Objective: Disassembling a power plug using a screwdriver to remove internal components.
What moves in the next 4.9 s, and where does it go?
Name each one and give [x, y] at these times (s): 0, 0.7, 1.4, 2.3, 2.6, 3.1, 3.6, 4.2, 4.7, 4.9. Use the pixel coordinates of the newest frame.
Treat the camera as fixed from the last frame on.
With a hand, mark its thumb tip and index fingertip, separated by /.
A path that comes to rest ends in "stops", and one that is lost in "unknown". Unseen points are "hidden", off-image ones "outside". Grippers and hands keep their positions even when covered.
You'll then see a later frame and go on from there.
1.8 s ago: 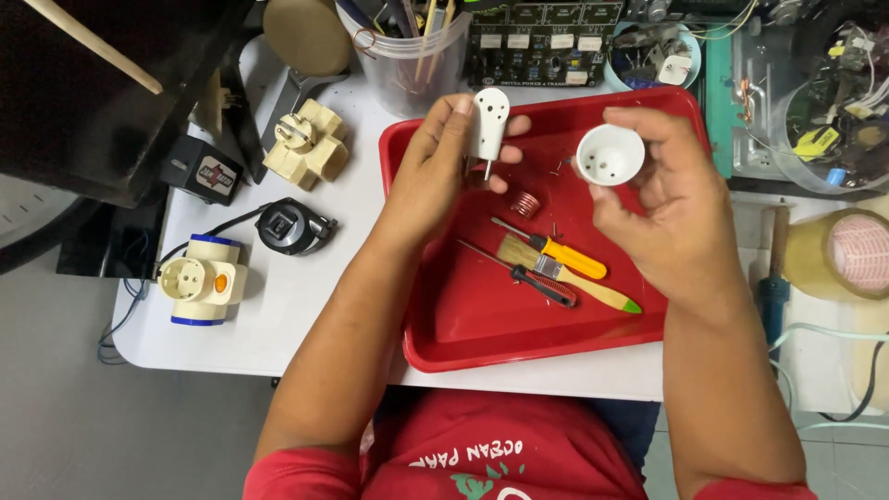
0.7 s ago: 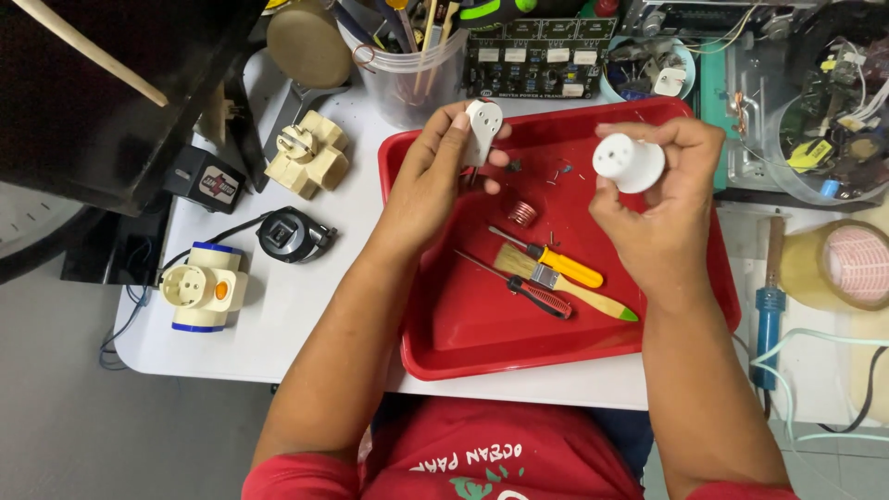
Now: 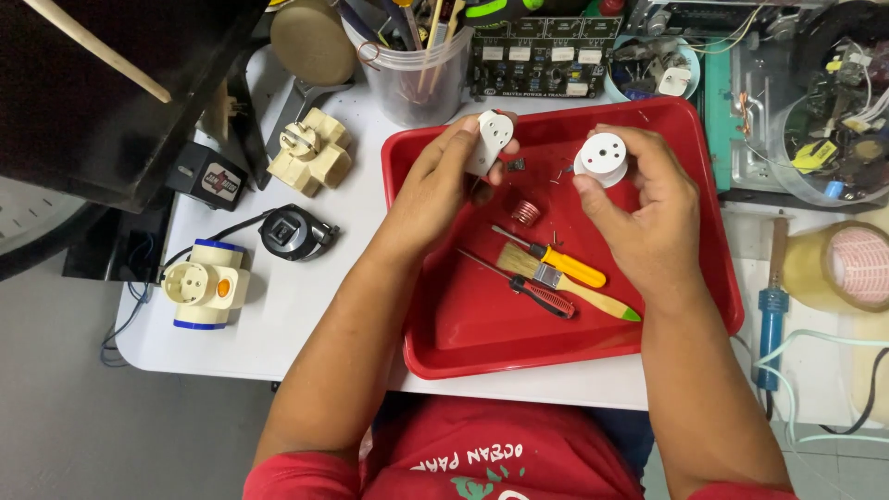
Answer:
white flat plug body: [489, 143] [455, 144] [494, 171] [465, 161] [437, 135] [439, 118] [434, 119] [433, 118] [455, 127] [459, 128]
white round socket cup: [601, 158] [585, 157] [571, 165] [567, 168] [566, 200] [557, 200] stops
red and black screwdriver: [526, 286] [526, 286] [526, 286] [526, 286] [526, 286] [526, 286] [526, 286] [559, 256] [545, 195] [545, 192]
left hand: [474, 122]/[514, 146] [499, 135]/[490, 149] [544, 182]/[550, 148] [425, 97]/[538, 146] [422, 102]/[450, 122] [406, 85]/[473, 94] [406, 86]/[471, 96] [407, 87]/[468, 96] [431, 96]/[496, 101] [435, 98]/[498, 103]
right hand: [580, 179]/[599, 131] [573, 182]/[591, 138] [559, 189]/[578, 143] [560, 190]/[579, 153] [563, 216]/[580, 200] [568, 237]/[589, 228] [537, 308]/[558, 296] [574, 275]/[588, 260] [557, 208]/[584, 194] [558, 204]/[582, 191]

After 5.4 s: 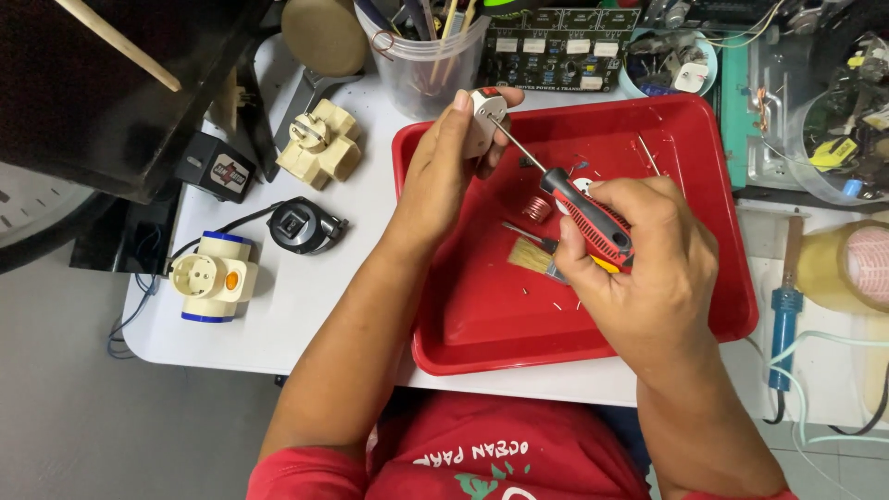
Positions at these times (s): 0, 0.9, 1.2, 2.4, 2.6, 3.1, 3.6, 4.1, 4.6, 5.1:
white flat plug body: [483, 121] [496, 139] [494, 138] [496, 140] [496, 139] [496, 142] [498, 143] [498, 141] [492, 140] [508, 134]
red and black screwdriver: [568, 194] [566, 212] [570, 208] [568, 208] [568, 209] [569, 212] [589, 227] [597, 232] [601, 229] [684, 223]
left hand: [463, 94]/[524, 102] [483, 111]/[504, 111] [482, 109]/[505, 107] [483, 111]/[510, 105] [483, 109]/[510, 107] [481, 108]/[511, 106] [481, 109]/[507, 111] [484, 109]/[510, 108] [480, 120]/[508, 104] [498, 116]/[513, 95]
right hand: [573, 213]/[605, 193] [555, 233]/[583, 208] [557, 238]/[616, 211] [558, 235]/[597, 214] [557, 235]/[595, 214] [557, 243]/[599, 219] [586, 262]/[634, 237] [601, 265]/[642, 242] [604, 259]/[647, 236] [708, 207]/[715, 196]

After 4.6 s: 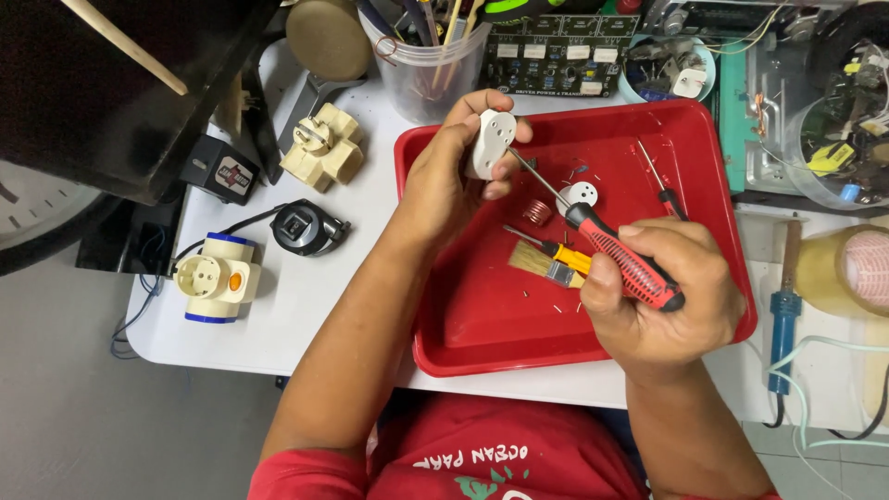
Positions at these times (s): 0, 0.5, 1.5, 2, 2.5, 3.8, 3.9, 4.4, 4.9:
white flat plug body: [490, 143] [506, 137] [563, 180] [562, 198] [557, 198] [525, 160] stops
red and black screwdriver: [596, 231] [676, 224] [603, 231] [587, 249] [575, 256] [620, 266] [629, 260] [618, 255] [605, 257]
left hand: [479, 124]/[507, 108] [497, 120]/[512, 99] [537, 160]/[545, 160] [544, 172]/[568, 185] [540, 168]/[574, 175] [511, 132]/[564, 132] [517, 135]/[565, 134] [512, 130]/[558, 123] [517, 135]/[564, 127]
right hand: [600, 260]/[642, 238] [700, 209]/[708, 198] [560, 184]/[579, 170] [551, 195]/[570, 186] [548, 206]/[566, 185] [645, 288]/[617, 227] [661, 295]/[631, 232] [642, 281]/[623, 240] [618, 275]/[606, 239]

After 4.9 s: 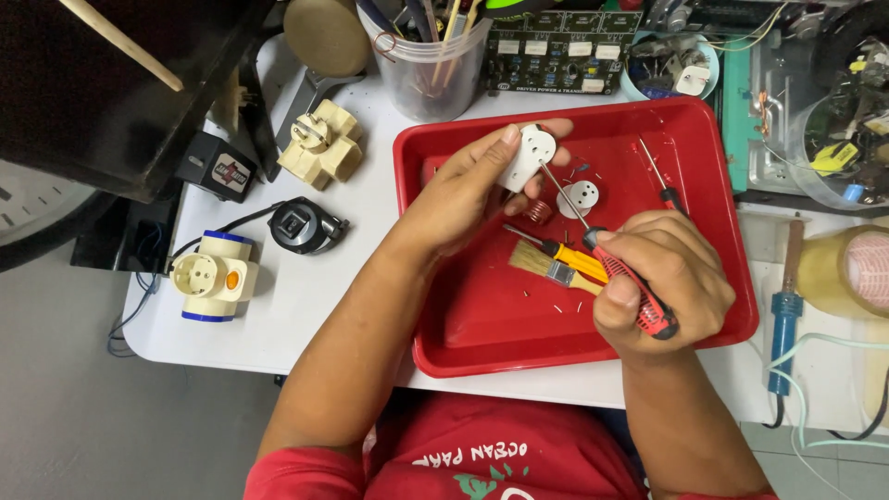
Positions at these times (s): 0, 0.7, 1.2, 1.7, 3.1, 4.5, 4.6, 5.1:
white flat plug body: [528, 157] [519, 152] [522, 155] [522, 153] [525, 145] [501, 123] [504, 126] [511, 135]
red and black screwdriver: [608, 258] [642, 254] [632, 246] [638, 231] [604, 234] [627, 185] [649, 177] [603, 192]
left hand: [519, 134]/[567, 126] [504, 119]/[555, 125] [508, 120]/[560, 130] [509, 125]/[556, 126] [514, 128]/[549, 108] [528, 137]/[490, 69] [534, 142]/[491, 71] [523, 156]/[504, 82]
right hand: [621, 278]/[609, 240] [666, 291]/[651, 244] [648, 275]/[643, 235] [642, 263]/[644, 226] [608, 252]/[625, 228] [623, 195]/[636, 182] [653, 188]/[659, 178] [605, 209]/[606, 181]

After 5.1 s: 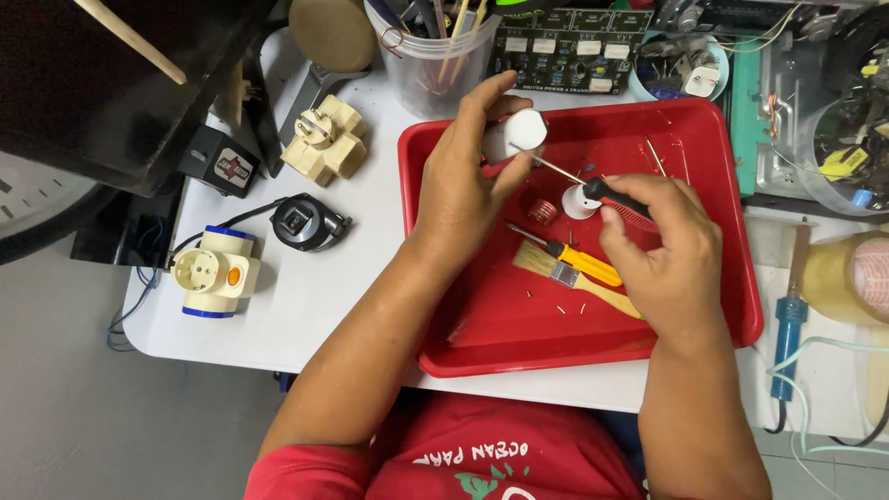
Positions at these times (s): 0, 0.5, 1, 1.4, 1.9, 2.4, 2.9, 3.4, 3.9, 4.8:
white flat plug body: [517, 135] [513, 124] [480, 107] [480, 110] [475, 109] [465, 105] [462, 105] [450, 103] [433, 102] [436, 104]
white round socket cup: [581, 203] [581, 203] [581, 203] [581, 203] [581, 203] [581, 203] [581, 203] [581, 203] [581, 203] [599, 193]
red and black screwdriver: [608, 194] [673, 170] [556, 261] [527, 273] stops
coil spring with red cap: [545, 212] [545, 212] [545, 212] [545, 212] [545, 212] [545, 212] [547, 196] [582, 168] [586, 153] [551, 168]
left hand: [528, 157]/[511, 81] [538, 141]/[515, 79] [461, 92]/[501, 77] [462, 90]/[505, 78] [455, 87]/[501, 75] [446, 81]/[488, 71] [441, 83]/[485, 72] [432, 83]/[472, 68] [413, 88]/[449, 66] [417, 89]/[453, 68]
right hand: [611, 211]/[612, 183] [671, 187]/[687, 166] [561, 273]/[566, 262] [529, 283]/[546, 281] [581, 225]/[600, 191] [559, 231]/[536, 194] [546, 212]/[542, 184] [583, 185]/[581, 153] [584, 185]/[599, 143] [597, 209]/[612, 174]

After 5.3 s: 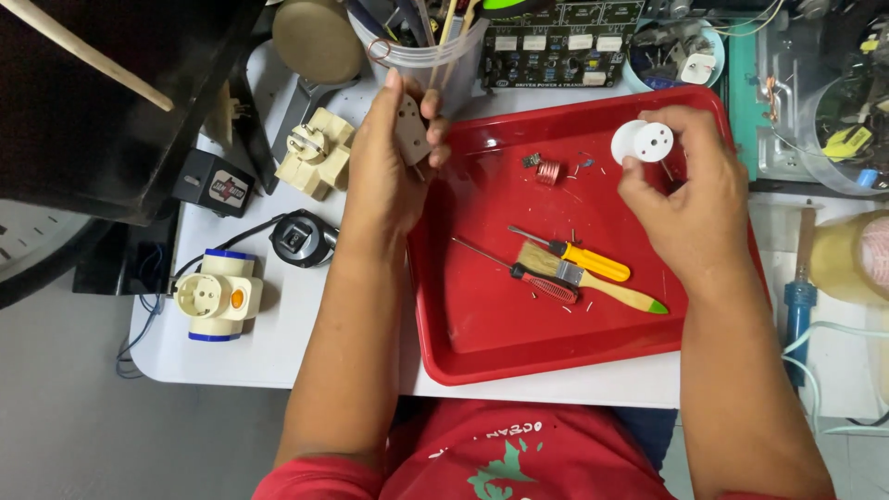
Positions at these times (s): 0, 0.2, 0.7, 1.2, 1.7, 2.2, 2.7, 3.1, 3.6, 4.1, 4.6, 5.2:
white flat plug body: [410, 129] [405, 123] [438, 135] [405, 121] [422, 127] [433, 133] [462, 143] [472, 149] [476, 151] [474, 152] [475, 151] [484, 164]
white round socket cup: [643, 143] [614, 134] [501, 118] [463, 93] [481, 105] [486, 117] [518, 138] [527, 147] [532, 153] stops
left hand: [397, 74]/[411, 96] [438, 90]/[437, 114] [481, 114]/[481, 139] [434, 90]/[442, 101] [453, 95]/[465, 112] [466, 89]/[479, 108] [502, 105]/[511, 121] [511, 118]/[523, 134] [517, 128]/[521, 154] [520, 130]/[521, 158] [516, 126]/[520, 154] [506, 113]/[524, 151]
right hand: [634, 168]/[648, 122] [605, 152]/[627, 111] [500, 142]/[500, 83] [509, 157]/[514, 162] [491, 157]/[496, 167] [546, 152]/[539, 138] [583, 151]/[573, 145] [571, 155]/[571, 153] [551, 161]/[549, 159] [550, 161]/[548, 164] [542, 165]/[545, 149] [525, 171]/[547, 130]

